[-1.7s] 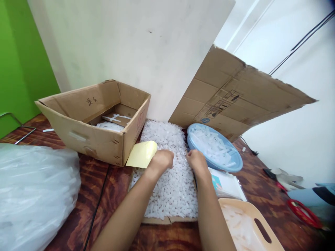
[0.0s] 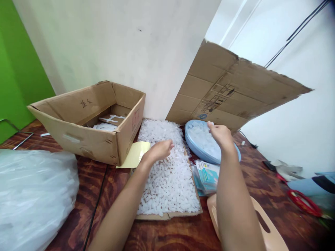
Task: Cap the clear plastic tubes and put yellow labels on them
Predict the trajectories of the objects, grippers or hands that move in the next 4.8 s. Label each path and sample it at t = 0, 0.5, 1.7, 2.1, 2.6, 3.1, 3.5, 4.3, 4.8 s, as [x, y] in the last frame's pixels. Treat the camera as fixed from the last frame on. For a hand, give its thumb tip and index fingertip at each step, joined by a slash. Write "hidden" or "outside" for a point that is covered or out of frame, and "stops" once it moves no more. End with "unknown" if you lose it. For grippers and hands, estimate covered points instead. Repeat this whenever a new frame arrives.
clear plastic tube: [210, 125] [175, 135] [183, 139] [186, 137] [189, 139] [184, 130] [185, 133] [184, 137] [182, 139]
small white plastic cap: [172, 145] [162, 129] [181, 131] [185, 130] [188, 129] [179, 126] hidden hidden hidden
left hand: [174, 147]/[172, 149] [164, 124]/[165, 130] [184, 127]/[185, 131] [188, 128]/[188, 133] [180, 119]/[183, 130] [185, 123]/[186, 124] [184, 135]/[182, 129] [186, 139]/[185, 137] [185, 140]/[182, 138]
right hand: [207, 124]/[208, 133] [171, 135]/[170, 137] [187, 131]/[185, 141] [191, 131]/[189, 141] [193, 127]/[191, 138] [185, 132]/[183, 130] [188, 133]/[187, 131] [188, 131]/[186, 141] [185, 135]/[184, 145]

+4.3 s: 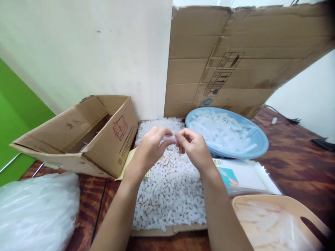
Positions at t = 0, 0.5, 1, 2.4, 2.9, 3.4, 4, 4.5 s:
yellow label sheet: [130, 162] [130, 162] [130, 162] [137, 161] [150, 151] [161, 147] [164, 145] [167, 146]
clear plastic tube: [171, 139] [171, 140] [170, 140] [176, 131] [180, 140] [184, 140] [186, 140] [188, 139]
left hand: [175, 140]/[172, 137] [174, 142]/[171, 139] [168, 145]/[171, 151] [142, 154]/[143, 145] [163, 140]/[163, 123] [165, 138]/[168, 128] [168, 133]/[169, 135] [168, 132]/[171, 135]
right hand: [172, 131]/[175, 142] [173, 135]/[175, 147] [171, 136]/[162, 128] [171, 137]/[173, 130] [165, 136]/[164, 141] [164, 138]/[165, 145] [168, 135]/[167, 139] [171, 134]/[166, 135]

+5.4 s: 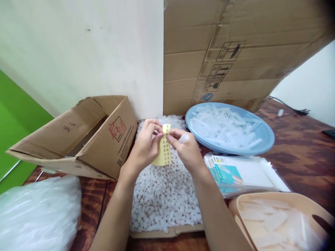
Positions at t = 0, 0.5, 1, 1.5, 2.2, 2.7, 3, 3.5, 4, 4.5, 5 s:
yellow label sheet: [163, 149] [163, 152] [163, 149] [163, 147] [163, 156] [158, 162] [157, 164] [160, 169] [168, 182] [174, 175] [168, 156]
clear plastic tube: [184, 139] [175, 142] [174, 142] [175, 141] [175, 140] hidden hidden hidden hidden hidden hidden
left hand: [162, 133]/[163, 135] [173, 138]/[172, 143] [172, 139]/[171, 143] [173, 137]/[176, 135] [176, 136]/[180, 142] [174, 142]/[179, 138] [174, 140]/[179, 135] [177, 138]/[180, 133] [176, 138]/[177, 136] [180, 135]/[182, 134] [181, 134]/[173, 120]
right hand: [166, 136]/[162, 138] [165, 138]/[162, 143] [168, 142]/[160, 142] [168, 140]/[158, 134] [166, 138]/[161, 144] [163, 141]/[156, 145] [164, 143]/[159, 147] [165, 144]/[158, 144] [165, 146]/[163, 145] [167, 145]/[165, 143] [152, 141]/[160, 147]

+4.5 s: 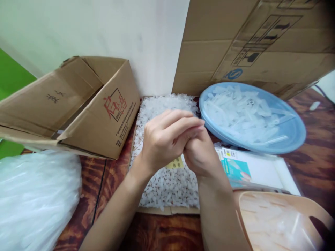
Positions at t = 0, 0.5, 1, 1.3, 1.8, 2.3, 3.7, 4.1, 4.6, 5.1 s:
yellow label sheet: [175, 162] [174, 146] [154, 157] [160, 161] [155, 153] stops
clear plastic tube: hidden hidden hidden hidden hidden [187, 135] [172, 117] [174, 116] [175, 121] [180, 122]
small white plastic cap: hidden hidden hidden hidden hidden hidden [162, 114] [166, 112] [169, 119] [174, 121]
left hand: [200, 126]/[204, 125] [215, 131]/[204, 105] [180, 141]/[171, 144] [183, 161]/[175, 157] [184, 156]/[186, 152] [176, 149]/[175, 149] [166, 112]/[165, 111] [167, 111]/[164, 108] [174, 118]/[170, 118] [170, 129]/[175, 121]
right hand: [176, 135]/[175, 132] [161, 132]/[171, 140] [273, 211]/[271, 210] [259, 142]/[249, 139] [224, 122]/[229, 118] [186, 137]/[182, 135] [174, 117]/[173, 114] [181, 113]/[189, 115] [178, 118]/[181, 123] [183, 122]/[182, 122]

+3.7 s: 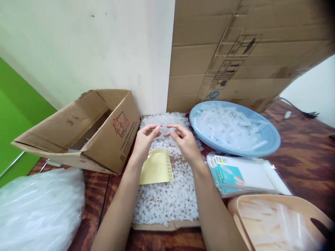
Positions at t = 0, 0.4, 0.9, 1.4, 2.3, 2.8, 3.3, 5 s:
clear plastic tube: [167, 130] [169, 129] [170, 133] [175, 134] [176, 130] [174, 129] [171, 131] [183, 131]
small white plastic cap: [160, 128] [162, 127] [165, 132] [170, 134] [170, 130] [169, 129] [165, 135] [177, 136]
left hand: [162, 127]/[161, 126] [163, 125]/[161, 124] [168, 131]/[166, 131] [168, 142]/[171, 135] [170, 134]/[172, 129] [169, 131]/[170, 126] [168, 138]/[169, 134] [179, 137]/[176, 142]
right hand: [169, 130]/[169, 128] [174, 126]/[181, 128] [172, 131]/[175, 135] [177, 134]/[177, 135] [177, 129]/[178, 127] [177, 126]/[179, 127] [169, 129]/[178, 133] [177, 123]/[185, 127]

